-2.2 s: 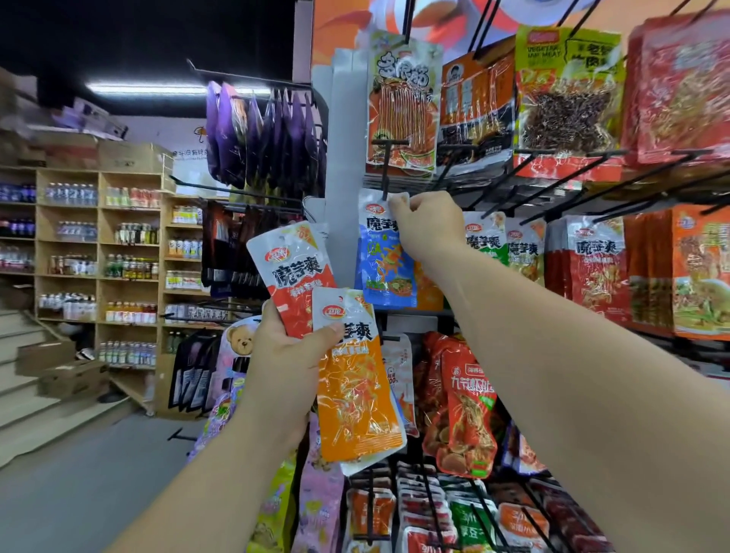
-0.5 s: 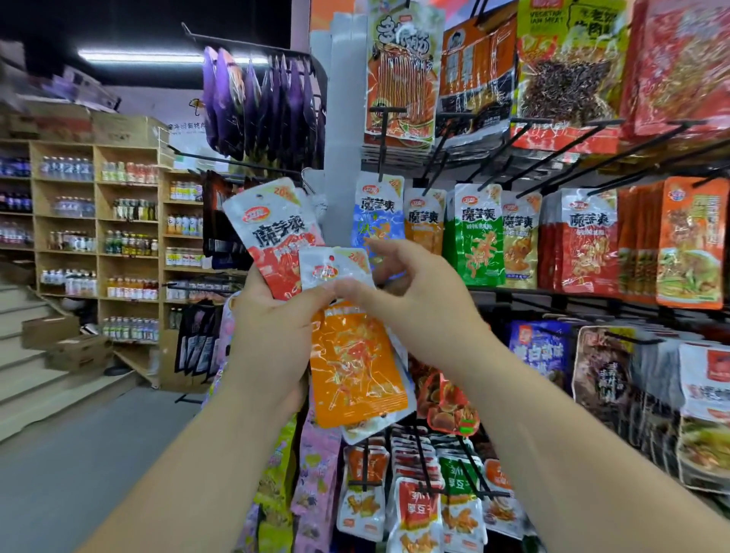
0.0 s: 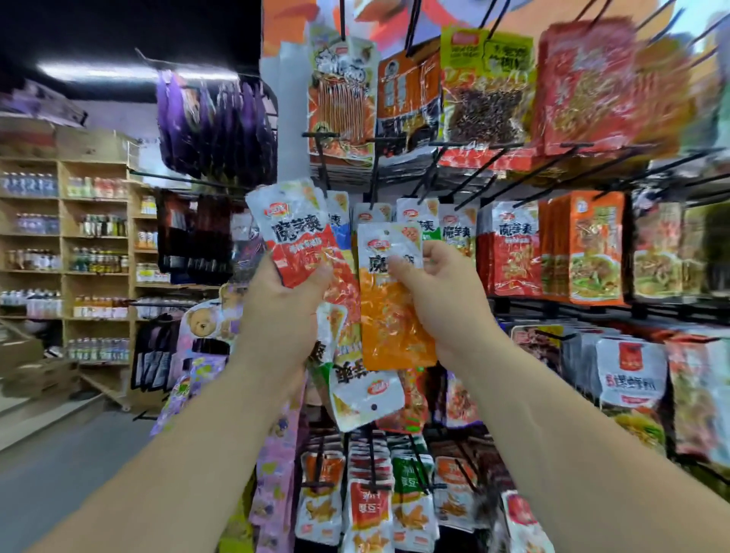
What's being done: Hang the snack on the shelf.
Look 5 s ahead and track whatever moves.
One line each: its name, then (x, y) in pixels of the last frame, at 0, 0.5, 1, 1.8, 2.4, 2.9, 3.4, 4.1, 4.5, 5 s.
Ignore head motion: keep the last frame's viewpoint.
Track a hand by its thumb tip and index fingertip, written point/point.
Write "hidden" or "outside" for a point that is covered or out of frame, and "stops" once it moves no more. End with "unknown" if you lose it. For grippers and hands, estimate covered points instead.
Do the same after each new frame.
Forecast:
orange konjac snack packet: (394, 296) (383, 223) (382, 224) (369, 237) (369, 241) (371, 234) stops
red konjac snack packet: (303, 245) (305, 233) (304, 235) (309, 239) (310, 239) (309, 240) (413, 289) (477, 302) (592, 289) (580, 228)
yellow konjac snack packet: (363, 376) (347, 326) (346, 332) (345, 333) (345, 335) (353, 344) (433, 412) (485, 429) (487, 355) (480, 323)
blue konjac snack packet: hidden hidden hidden hidden hidden hidden (368, 272) (415, 302) (446, 244) (455, 225)
green konjac snack packet: (323, 348) (316, 325) (313, 322) (313, 323) (313, 321) (318, 329) (394, 372) (431, 406) (449, 350) (453, 320)
left hand: (327, 264)/(322, 244) (322, 252)/(316, 232) (323, 255)/(318, 235) (326, 253)/(323, 231) (324, 256)/(323, 235) (333, 258)/(328, 236) (424, 310)/(422, 288) (469, 347)/(454, 313) (486, 290)/(465, 254) (479, 265)/(474, 236)
right hand: (381, 249)/(393, 249) (392, 166)/(408, 192) (393, 176)/(412, 192) (376, 267)/(364, 223) (365, 269)/(360, 233) (336, 235)/(347, 257) (400, 256)/(408, 265) (506, 247)/(507, 264) (586, 231)/(588, 247) (578, 176)/(575, 197)

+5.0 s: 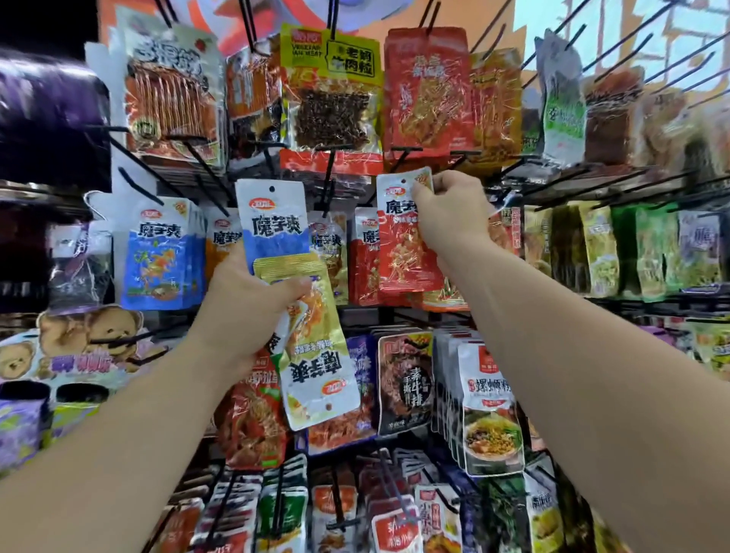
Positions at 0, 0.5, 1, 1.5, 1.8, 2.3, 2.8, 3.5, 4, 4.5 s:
red konjac snack packet: (408, 231) (401, 242) (396, 238) (382, 250) (379, 251) (373, 256) (350, 250) stops
yellow konjac snack packet: (310, 340) (313, 351) (314, 353) (313, 353) (315, 351) (314, 352) (316, 336) (273, 354) (294, 323) (301, 347)
yellow konjac snack packet: hidden hidden hidden hidden hidden hidden hidden (276, 412) (308, 360) (268, 422)
blue konjac snack packet: (275, 231) (288, 239) (293, 240) (293, 241) (296, 240) (295, 242) (269, 233) (191, 271) (199, 285) (211, 310)
blue konjac snack packet: hidden hidden hidden hidden hidden hidden hidden (242, 434) (265, 434) (243, 469)
green konjac snack packet: (277, 340) (282, 346) (283, 348) (282, 347) (284, 346) (284, 347) (282, 334) (206, 388) (213, 420) (203, 426)
left hand: (310, 275)/(296, 244) (316, 283)/(299, 249) (320, 288)/(310, 248) (319, 290)/(310, 248) (320, 289)/(312, 246) (319, 292)/(311, 250) (308, 277)/(294, 241) (238, 288)/(190, 252) (253, 337)/(226, 294) (242, 318)/(220, 292)
right hand: (418, 178)/(415, 200) (413, 191)/(424, 212) (410, 191)/(419, 212) (390, 214)/(418, 195) (380, 268)/(383, 217) (372, 274)/(370, 227) (344, 249)/(349, 260) (283, 365)/(331, 369) (316, 291)/(365, 269) (313, 311)/(314, 298)

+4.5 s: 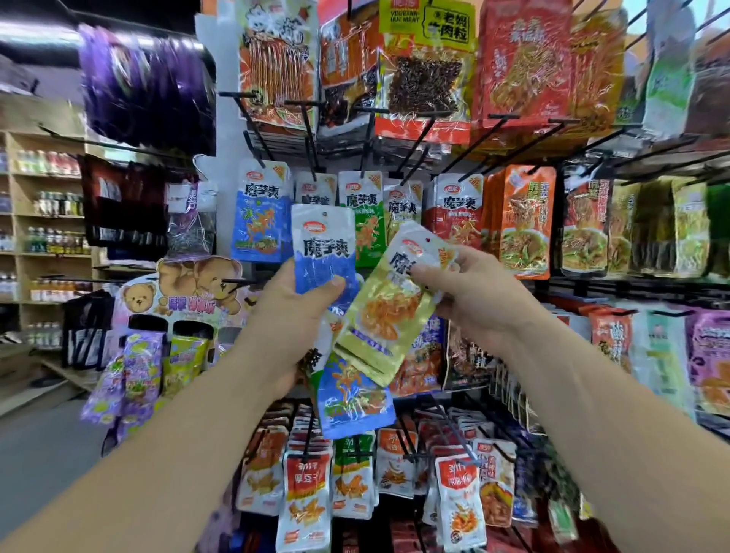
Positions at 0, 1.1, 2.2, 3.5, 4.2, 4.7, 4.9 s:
yellow konjac snack packet: (396, 299) (398, 271) (408, 213) (400, 216) (400, 216) hidden hidden
yellow konjac snack packet: (367, 359) (346, 293) (358, 290) (358, 285) (438, 226) (425, 202) (420, 206)
blue konjac snack packet: (325, 260) (317, 216) (324, 225) (323, 218) (346, 199) (347, 224) (343, 224)
blue konjac snack packet: (351, 393) (359, 378) (370, 362) (371, 357) (373, 297) (381, 317) (382, 316)
green konjac snack packet: (318, 356) (319, 326) (332, 317) (331, 313) (344, 295) (353, 303) (352, 303)
left hand: (357, 267)/(326, 247) (338, 250)/(331, 223) (340, 252)/(339, 227) (343, 246)/(340, 224) (358, 213)/(357, 191) (364, 240)/(353, 219) (360, 241)/(348, 229)
right hand: (410, 268)/(409, 257) (408, 236)/(402, 231) (426, 169)/(432, 183) (390, 197)/(401, 223) (450, 168)/(447, 187) (436, 149)/(451, 169) (432, 156)/(451, 174)

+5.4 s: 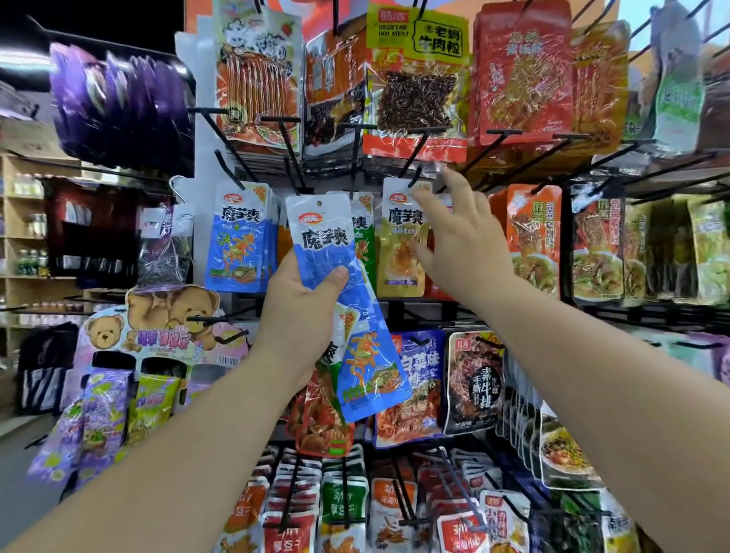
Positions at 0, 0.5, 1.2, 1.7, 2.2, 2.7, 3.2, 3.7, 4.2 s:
yellow konjac snack packet: (401, 237) (397, 247) (391, 248) stops
blue konjac snack packet: (325, 253) (324, 253) (341, 240) (235, 423) outside (208, 474) (251, 273) (223, 280) (224, 222)
blue konjac snack packet: (371, 359) (368, 362) (353, 353) outside outside outside (180, 348) (212, 355) (193, 377)
green konjac snack packet: (336, 342) (335, 343) (330, 344) (201, 540) outside outside (140, 361) (170, 348) (142, 400)
left hand: (341, 265)/(340, 246) (340, 265)/(337, 246) (355, 260)/(353, 244) (254, 427)/(262, 394) outside (94, 501)/(96, 459) (171, 259)/(188, 243) (195, 211)/(210, 215) (198, 287)/(207, 271)
right hand: (413, 243)/(419, 189) (395, 269)/(388, 223) (339, 226)/(356, 242) (246, 397)/(249, 412) outside (233, 431)/(227, 418) (240, 177)/(272, 210) (221, 225)/(223, 221) (237, 158)/(254, 185)

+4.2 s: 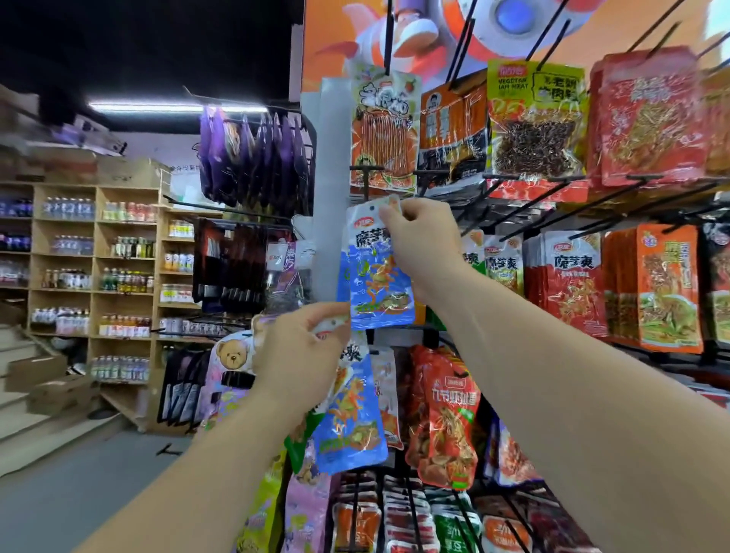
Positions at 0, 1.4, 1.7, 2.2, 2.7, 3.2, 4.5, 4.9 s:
blue konjac snack packet: (379, 265) (361, 270) (362, 273) (367, 274) (367, 274) hidden hidden hidden
blue konjac snack packet: (348, 405) (330, 418) (332, 415) (368, 414) (419, 317) (372, 259) (359, 270) (361, 271)
green konjac snack packet: (308, 424) (298, 439) (299, 438) (331, 414) (313, 460) (305, 461) stops
left hand: (346, 321)/(357, 307) (335, 340)/(350, 328) (336, 338)/(350, 319) (341, 327)/(350, 304) (344, 332)/(358, 320) (351, 349)/(358, 354) stops
right hand: (383, 206)/(409, 232) (362, 271)/(370, 240) (351, 302)/(348, 247) (342, 355)/(352, 381) (421, 275)/(414, 275) (381, 201)/(402, 224) (367, 253)/(389, 240) (357, 309)/(352, 248)

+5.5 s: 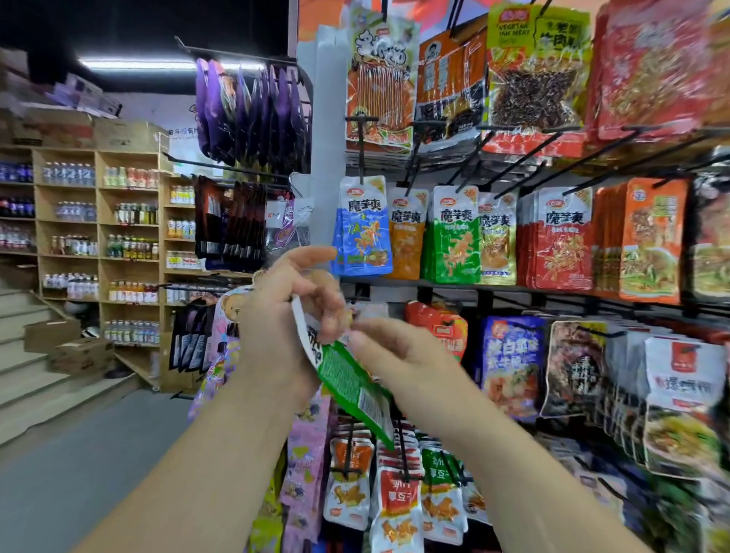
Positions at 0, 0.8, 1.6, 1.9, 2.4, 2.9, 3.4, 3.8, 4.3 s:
green konjac snack packet: (346, 376) (478, 360) (516, 298) (480, 229) (472, 218) (457, 229) (455, 231) (453, 235) (472, 234)
left hand: (314, 293)/(336, 260) (431, 298)/(439, 268) (439, 248)/(439, 266) (392, 271)/(375, 300) (399, 277)/(373, 308) (402, 285)/(375, 314) (397, 290)/(376, 316) (398, 285)/(374, 316) (408, 295)/(383, 276)
right hand: (347, 336)/(341, 332) (490, 365)/(504, 369) (517, 240)/(509, 259) (496, 174)/(515, 197) (485, 160)/(508, 179) (470, 196)/(482, 200) (447, 265)/(444, 196) (445, 271)/(433, 213) (447, 282)/(444, 223)

